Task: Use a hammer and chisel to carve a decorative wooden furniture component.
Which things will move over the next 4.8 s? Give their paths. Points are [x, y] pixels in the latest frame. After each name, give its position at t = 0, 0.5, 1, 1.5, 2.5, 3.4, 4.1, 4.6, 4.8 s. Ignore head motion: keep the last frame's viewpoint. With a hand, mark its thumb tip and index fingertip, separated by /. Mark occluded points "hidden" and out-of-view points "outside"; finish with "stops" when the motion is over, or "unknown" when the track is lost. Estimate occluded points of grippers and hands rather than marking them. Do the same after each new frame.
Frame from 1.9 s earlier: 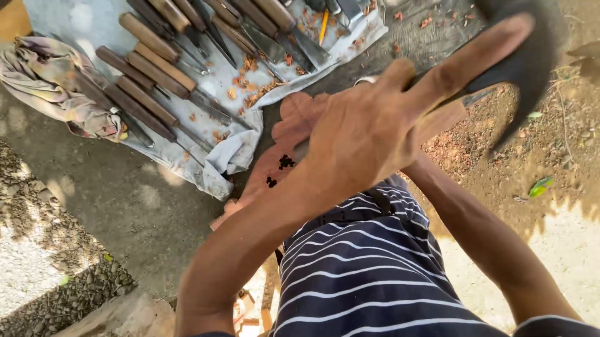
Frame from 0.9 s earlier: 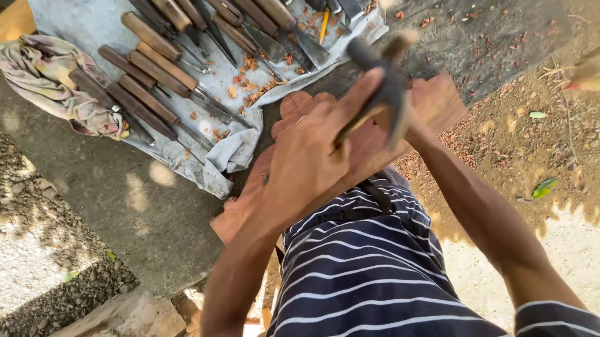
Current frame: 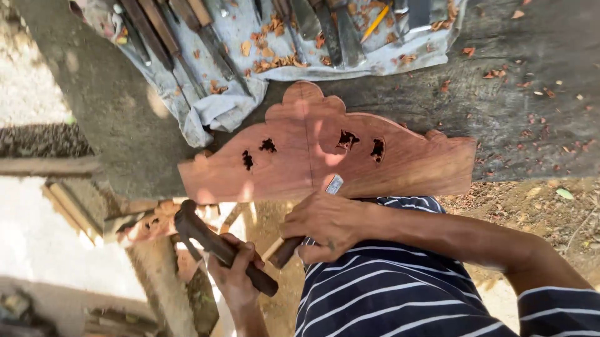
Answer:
claw hammer with dark handle: [220, 248] [254, 275] [262, 277] [262, 296] [323, 248] [257, 258] [258, 151] [258, 149] [255, 144]
flat chisel with dark wooden handle: [305, 223] [327, 193] [327, 192] [329, 191] [336, 191] [329, 132] [360, 160] [417, 118] [388, 122]
left hand: [249, 246]/[236, 239] [276, 262]/[258, 258] [288, 265]/[268, 261] [292, 283]/[272, 278] [337, 252]/[321, 240] [288, 234]/[282, 251] [272, 159]/[260, 163] [272, 156]/[261, 159] [268, 152]/[256, 150]
right hand: [303, 252]/[292, 242] [323, 238]/[333, 214] [323, 234]/[330, 210] [320, 222]/[329, 210] [319, 190]/[339, 192] [332, 100]/[331, 136] [340, 174]/[331, 149] [374, 128]/[382, 135] [366, 127]/[380, 116]

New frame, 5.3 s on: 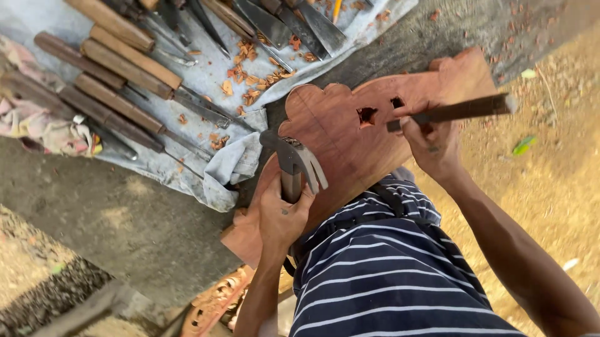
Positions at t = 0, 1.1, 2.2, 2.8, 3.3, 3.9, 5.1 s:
claw hammer with dark handle: [292, 170] [397, 136] [410, 104] [362, 102] [363, 88] [364, 87] [440, 95]
left hand: [310, 184]/[300, 182] [378, 160]/[389, 106] [407, 104]/[419, 96] [359, 100]/[383, 52] [341, 107]/[352, 68] [351, 110]/[359, 48] [430, 73]/[440, 72]
right hand: [406, 122]/[416, 111] [383, 127]/[393, 123] [372, 144]/[382, 139] [386, 103]/[400, 95] [390, 107]/[401, 97] [376, 132]/[386, 121] [374, 158]/[385, 145]

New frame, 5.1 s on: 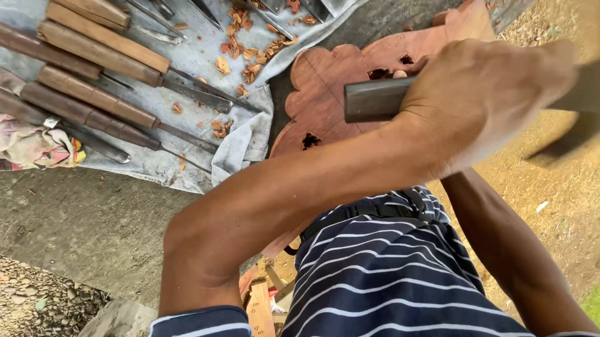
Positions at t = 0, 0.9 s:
claw hammer with dark handle: [525, 92] [437, 99]
left hand: [510, 68]/[522, 65] [413, 95]/[437, 51]
right hand: [407, 162]/[419, 148] [407, 121]/[421, 99]

